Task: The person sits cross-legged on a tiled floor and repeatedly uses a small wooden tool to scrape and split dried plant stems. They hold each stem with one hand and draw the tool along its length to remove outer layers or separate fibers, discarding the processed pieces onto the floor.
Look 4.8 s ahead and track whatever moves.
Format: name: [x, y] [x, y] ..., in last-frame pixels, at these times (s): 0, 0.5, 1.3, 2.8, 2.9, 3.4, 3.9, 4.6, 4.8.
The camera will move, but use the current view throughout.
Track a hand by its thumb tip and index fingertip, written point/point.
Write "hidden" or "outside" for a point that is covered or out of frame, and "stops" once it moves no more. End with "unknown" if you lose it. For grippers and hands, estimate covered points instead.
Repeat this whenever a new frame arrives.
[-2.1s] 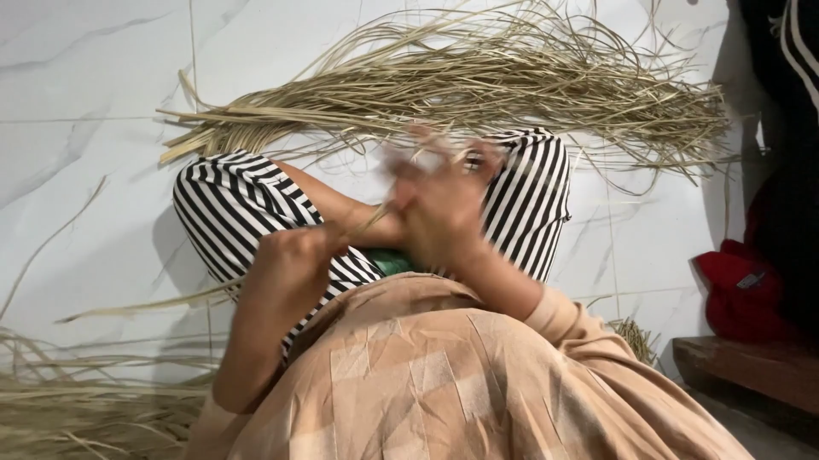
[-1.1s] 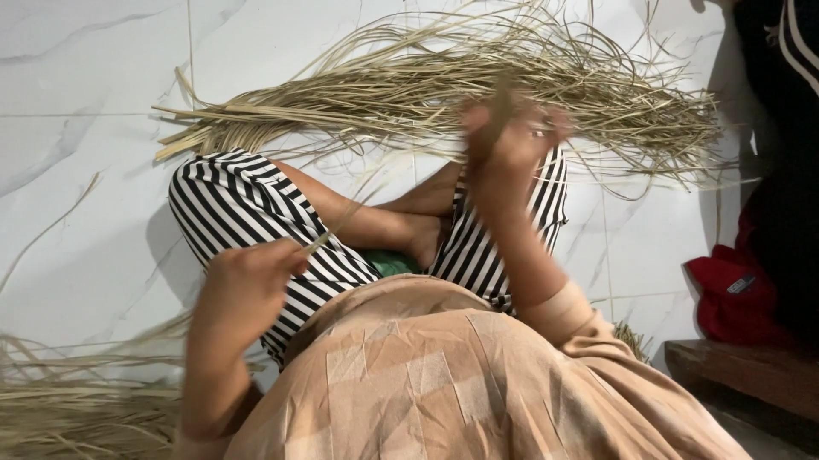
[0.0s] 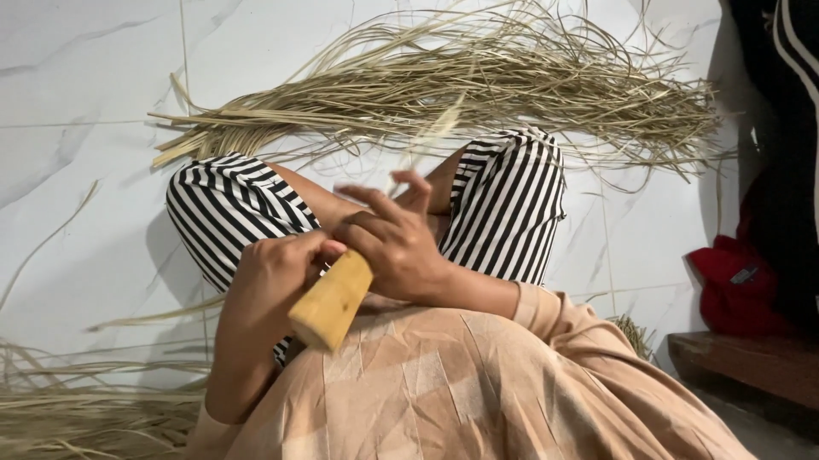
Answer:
wooden scraping tool: [335, 296] [525, 121] [455, 172] [346, 220] [352, 227] [458, 114] [359, 227] [524, 66] [504, 56]
long dried plant strip: [301, 262] [340, 241] [331, 243] [329, 242] [333, 246] [375, 242] [327, 239] [350, 238] [332, 239]
left hand: [343, 260]/[341, 262] [266, 285]/[277, 311] [277, 286]/[273, 304] [356, 246]/[359, 224] [357, 241]/[351, 229] [357, 267]/[366, 276] [337, 251]/[332, 256] [297, 284]/[315, 295] [286, 266]/[300, 273]
right hand: [328, 247]/[337, 241] [498, 111]/[502, 131] [438, 145]/[437, 178] [353, 201]/[373, 213] [354, 201]/[375, 217] [432, 118]/[447, 133] [325, 230]/[313, 216] [495, 78]/[497, 104] [496, 86]/[495, 84]

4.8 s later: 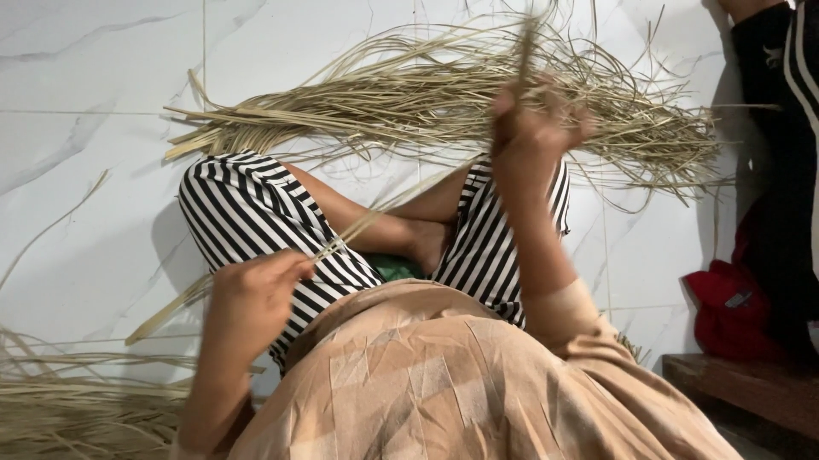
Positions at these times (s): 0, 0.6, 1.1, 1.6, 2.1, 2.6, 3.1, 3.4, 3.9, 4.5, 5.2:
wooden scraping tool: [522, 70] [486, 160] [389, 241] [513, 147] [372, 278] [537, 136] [375, 270] [473, 162] [428, 203] [449, 134] [474, 101]
long dried plant strip: [346, 238] [384, 245] [350, 245] [375, 244] [347, 247] [368, 246] [342, 245] [343, 240] [363, 242] [388, 235] [316, 312]
left hand: [299, 262]/[312, 270] [358, 263]/[369, 274] [324, 247]/[354, 242] [334, 269]/[345, 283] [368, 258]/[367, 253] [315, 275]/[332, 283] [347, 259]/[374, 255] [307, 259]/[322, 267] [347, 242]/[362, 251] [372, 258]/[375, 270] [237, 423]/[221, 387]
right hand: [513, 98]/[512, 97] [454, 150]/[459, 164] [316, 255]/[314, 181] [485, 134]/[498, 148] [364, 234]/[375, 240] [501, 137]/[510, 153] [368, 231]/[376, 237] [432, 164]/[425, 181] [381, 213]/[379, 237] [415, 151]/[426, 169] [453, 122]/[448, 155]

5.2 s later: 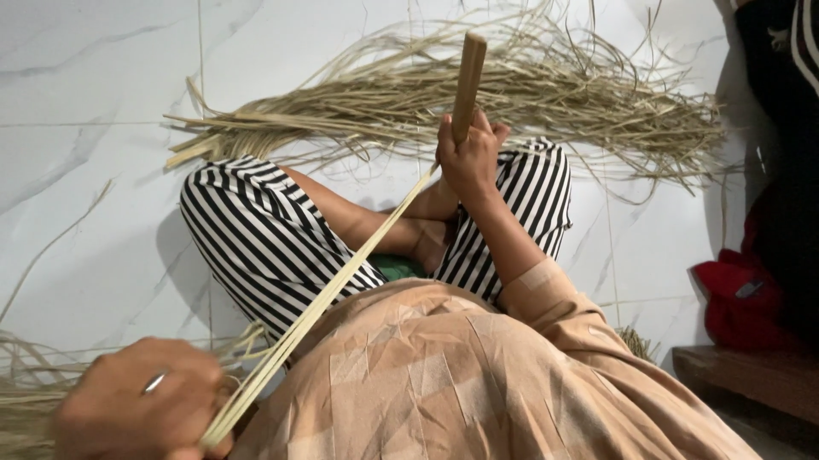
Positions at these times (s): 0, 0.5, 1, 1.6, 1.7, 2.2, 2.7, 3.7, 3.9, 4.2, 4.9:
wooden scraping tool: [466, 96] [510, 156] [391, 236] [495, 85] [503, 67] [386, 283] [499, 98] [523, 93] [526, 68] [359, 301] [463, 152]
long dried plant strip: [314, 313] [331, 245] [345, 263] [373, 255] [362, 265] [352, 268] [363, 259] [359, 242] [352, 248] [323, 252] [346, 233]
left hand: [234, 426]/[219, 391] [305, 250]/[333, 255] [344, 264]/[350, 289] [334, 305]/[342, 315] [315, 311]/[317, 322] [364, 281]/[370, 241] [317, 316]/[318, 325] [306, 296]/[317, 313] [296, 311]/[294, 322] [351, 260]/[349, 259] [330, 265]/[331, 267]
right hand: [446, 118]/[443, 151] [433, 227]/[448, 133] [354, 236]/[373, 253] [453, 102]/[461, 133] [477, 90]/[478, 127] [352, 237]/[367, 246] [474, 103]/[470, 118] [475, 102]/[484, 128] [501, 87]/[493, 122] [325, 234]/[349, 237] [413, 154]/[421, 173]

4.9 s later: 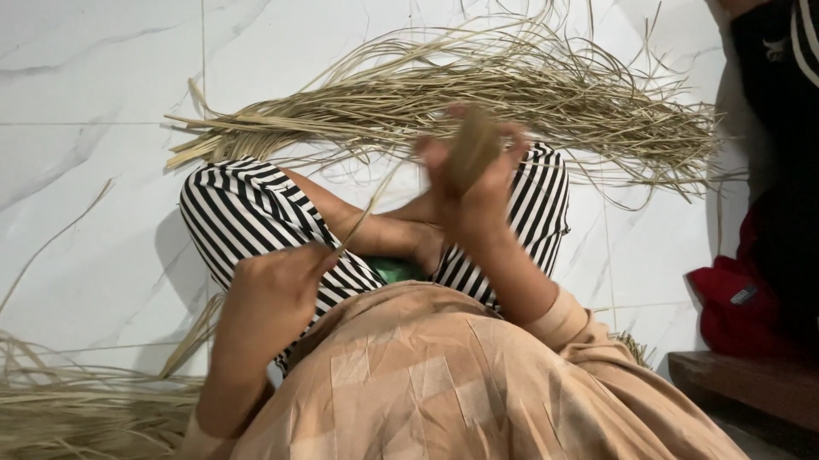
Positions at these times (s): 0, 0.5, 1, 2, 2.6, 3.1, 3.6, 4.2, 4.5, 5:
wooden scraping tool: [470, 153] [471, 132] [379, 262] [503, 125] [369, 296] [483, 124] [343, 277] [500, 123] [534, 103] [341, 290]
long dried plant strip: [352, 233] [356, 253] [348, 250] [331, 319] [340, 267] [355, 269] [316, 261] [317, 260] [303, 255] [322, 258]
left hand: [336, 264]/[336, 266] [317, 289]/[326, 293] [344, 261]/[353, 266] [247, 410]/[246, 402] [355, 283]/[354, 276] [293, 311]/[305, 314] [302, 284]/[334, 257] [227, 328]/[235, 315] [160, 348]/[173, 332] [327, 284]/[337, 256]
right hand: [420, 155]/[427, 174] [446, 147]/[457, 140] [353, 219]/[350, 231] [473, 133]/[473, 170] [353, 253]/[376, 257] [455, 127]/[455, 143] [331, 248]/[347, 253] [475, 126]/[472, 156] [510, 108]/[504, 143] [339, 239]/[353, 253]

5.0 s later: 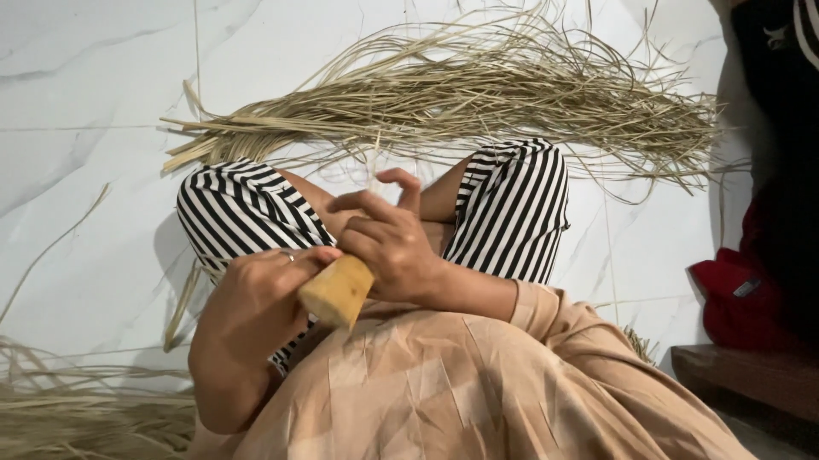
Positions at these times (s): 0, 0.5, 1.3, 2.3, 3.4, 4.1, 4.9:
wooden scraping tool: [339, 290] [478, 137] [407, 243] [458, 201] [504, 97] [428, 163] [617, 100]
long dried plant strip: [320, 259] [326, 269] [341, 261] [343, 248] [310, 234] [344, 223] [241, 222]
left hand: [325, 285]/[335, 257] [278, 314]/[274, 317] [313, 285]/[320, 287] [316, 279]/[323, 286] [248, 268]/[251, 295] [302, 242]/[333, 240] [88, 279]/[111, 299]
right hand: [337, 240]/[350, 254] [450, 124]/[466, 128] [373, 198]/[390, 220] [413, 182]/[419, 190] [471, 102]/[460, 126] [376, 166]/[389, 178] [593, 100]/[569, 133]

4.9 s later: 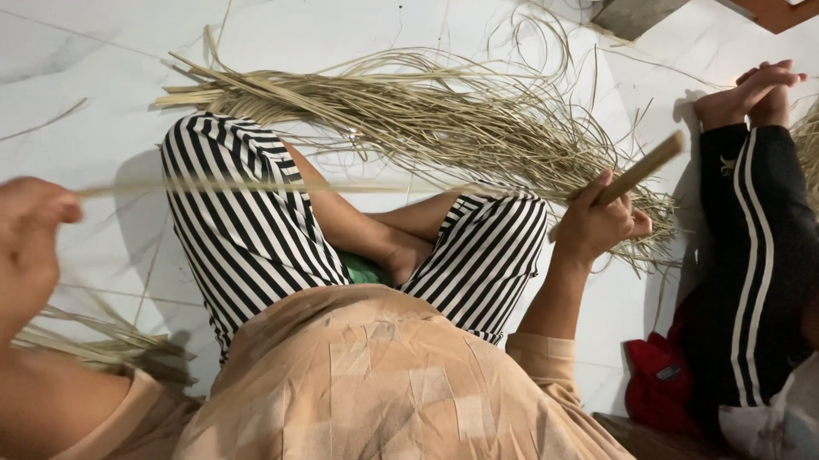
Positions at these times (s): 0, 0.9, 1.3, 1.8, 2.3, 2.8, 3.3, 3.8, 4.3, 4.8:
wooden scraping tool: [627, 179] [556, 181] [502, 226] [541, 187] [636, 185] [706, 216] [599, 185] [744, 176] [519, 158] [493, 172]
long dried plant strip: [256, 185] [338, 210] [207, 210] [343, 218] [341, 209] [83, 182] [396, 186] [385, 169] [403, 195] [416, 205]
left hand: [66, 196]/[82, 224] [286, 230]/[293, 223] [341, 229]/[339, 236] [298, 227]/[299, 243] [203, 221]/[222, 241] [246, 215]/[255, 225] [313, 209]/[319, 204] [356, 195]/[342, 195] [351, 206]/[353, 209] [380, 223]/[387, 231]
right hand: [608, 173]/[576, 195] [521, 158]/[530, 152] [453, 184]/[429, 191] [492, 167]/[502, 164] [612, 163]/[586, 179] [670, 200]/[658, 190] [542, 163]/[574, 158] [602, 162]/[609, 153] [471, 167]/[476, 191] [456, 161]/[452, 179]

